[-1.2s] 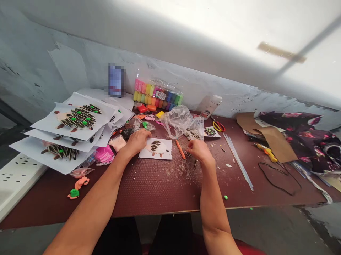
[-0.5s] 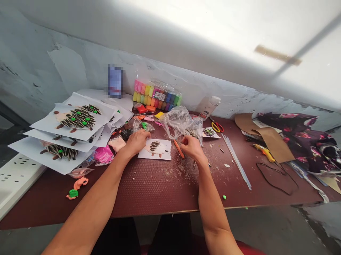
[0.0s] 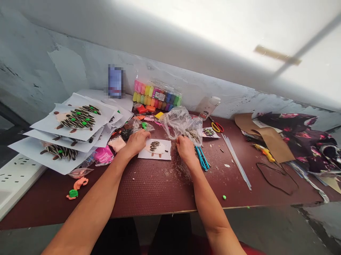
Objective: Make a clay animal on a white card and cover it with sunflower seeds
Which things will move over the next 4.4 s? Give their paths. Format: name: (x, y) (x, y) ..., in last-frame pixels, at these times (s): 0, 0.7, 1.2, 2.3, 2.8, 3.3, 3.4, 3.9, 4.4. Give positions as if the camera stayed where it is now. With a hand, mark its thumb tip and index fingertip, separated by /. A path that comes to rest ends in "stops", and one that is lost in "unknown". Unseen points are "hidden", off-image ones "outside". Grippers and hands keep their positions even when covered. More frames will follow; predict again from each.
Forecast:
striped sunflower seed: (177, 143) (169, 140) (165, 143) (159, 144) (158, 144) (157, 145) (157, 145) hidden hidden
right hand: (178, 144)/(177, 142) (168, 139)/(170, 141) (165, 143)/(166, 143) (161, 145)/(158, 146) (160, 145)/(156, 146) (160, 145)/(156, 146) (160, 145)/(156, 146) (175, 142)/(172, 143) (181, 144)/(179, 146)

